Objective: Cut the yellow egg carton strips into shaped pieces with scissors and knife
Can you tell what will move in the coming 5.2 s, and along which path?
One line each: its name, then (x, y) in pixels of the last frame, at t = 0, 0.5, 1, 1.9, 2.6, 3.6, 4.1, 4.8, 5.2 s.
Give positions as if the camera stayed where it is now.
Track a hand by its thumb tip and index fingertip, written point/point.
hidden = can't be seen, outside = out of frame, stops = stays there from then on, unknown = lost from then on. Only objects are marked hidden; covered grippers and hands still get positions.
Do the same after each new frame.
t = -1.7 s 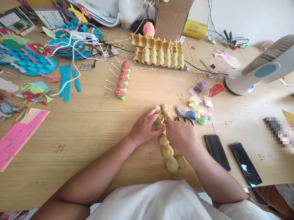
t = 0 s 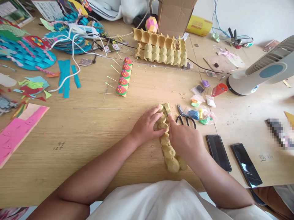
yellow egg carton strip: (167, 141) (167, 140) (170, 138) (162, 129) (160, 124) (161, 118) (163, 123) (158, 125) (157, 126)
red and black utility knife: (167, 114) (166, 113) (175, 114) (174, 126) (174, 126) (174, 126) (174, 126) (174, 126) (173, 123)
black-handled scissors: (184, 116) (184, 116) (184, 116) (184, 116) (185, 119) (189, 130) (189, 131) (189, 124) (188, 129)
left hand: (166, 129)/(164, 115) (165, 129)/(165, 115) (165, 129)/(164, 115) (158, 120)/(153, 117) (159, 117)/(156, 117) (151, 108)/(151, 109) (162, 118)/(164, 115) (158, 122)/(148, 124) (149, 120)/(150, 119)
right hand: (172, 128)/(171, 115) (172, 127)/(171, 113) (179, 125)/(180, 113) (183, 122)/(186, 121) (185, 122)/(189, 113) (173, 135)/(174, 125) (174, 134)/(172, 125) (185, 127)/(188, 119) (178, 130)/(179, 128)

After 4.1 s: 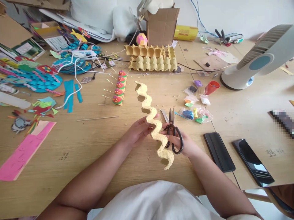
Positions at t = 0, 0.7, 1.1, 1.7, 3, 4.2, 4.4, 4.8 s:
yellow egg carton strip: (154, 125) (153, 129) (152, 129) (156, 125) (154, 112) stops
red and black utility knife: (165, 118) (165, 118) (168, 124) (174, 117) (177, 113) (167, 104) (166, 102) (172, 100)
black-handled scissors: (173, 130) (181, 124) stops
left hand: (152, 121)/(156, 118) (153, 126)/(143, 128) (143, 125)/(145, 124) (156, 136)/(151, 133) (157, 131)/(160, 124) (158, 131)/(163, 128) stops
right hand: (165, 135)/(165, 127) (180, 128)/(183, 120) (173, 131)/(174, 129) (176, 127)/(175, 116) (173, 127)/(177, 116) (165, 113)/(171, 114) (166, 112)/(169, 112) (172, 110)/(175, 109)

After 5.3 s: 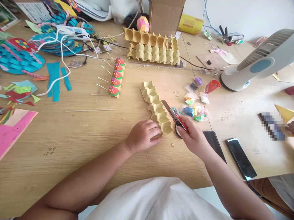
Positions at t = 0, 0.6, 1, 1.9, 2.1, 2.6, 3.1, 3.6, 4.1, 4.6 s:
yellow egg carton strip: (157, 107) (156, 107) (157, 107) (153, 108) stops
red and black utility knife: (176, 119) (172, 130) (170, 133) (165, 131) (165, 131) (164, 131) (162, 129) (163, 130) (165, 131) (163, 130)
left hand: (162, 138)/(160, 134) (158, 128)/(159, 127) (159, 127)/(159, 126) (160, 128)/(157, 128) (159, 128)/(156, 129) (159, 128)/(156, 130) stops
right hand: (178, 127)/(176, 117) (179, 142)/(173, 127) (179, 148)/(172, 132) (174, 149)/(168, 132) stops

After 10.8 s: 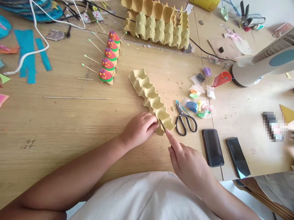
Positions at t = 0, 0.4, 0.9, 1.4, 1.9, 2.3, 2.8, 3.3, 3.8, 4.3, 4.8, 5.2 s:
red and black utility knife: (164, 128) (166, 131) (165, 129) (164, 127) (166, 130) (166, 130) (166, 130) (164, 127) (173, 136) (170, 136) (168, 133) (168, 132)
right hand: (172, 150)/(168, 132) (172, 150)/(168, 132) (170, 146)/(167, 129) (170, 145)/(166, 128) (171, 147)/(167, 129) (172, 146)/(167, 130) (172, 146)/(167, 129) (170, 144)/(166, 128) (180, 152)/(174, 132) (176, 151)/(170, 133) (175, 149)/(170, 131) (177, 148)/(170, 130)

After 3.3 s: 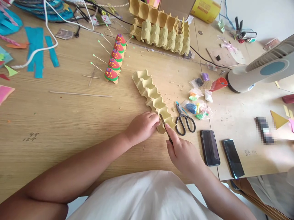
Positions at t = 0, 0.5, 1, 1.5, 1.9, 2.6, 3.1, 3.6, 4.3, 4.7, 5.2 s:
red and black utility knife: (165, 126) (174, 135) (171, 134) (169, 132) (169, 131) (168, 129) (168, 129) (165, 124) (170, 135) (172, 139) (172, 139)
right hand: (170, 143)/(167, 128) (180, 150)/(175, 131) (176, 149)/(171, 132) (175, 147)/(171, 130) (177, 146)/(171, 129) (177, 143)/(170, 126) (175, 143)/(169, 126) (173, 142)/(168, 125) (176, 152)/(172, 136) (177, 155)/(174, 140) (178, 155)/(173, 140)

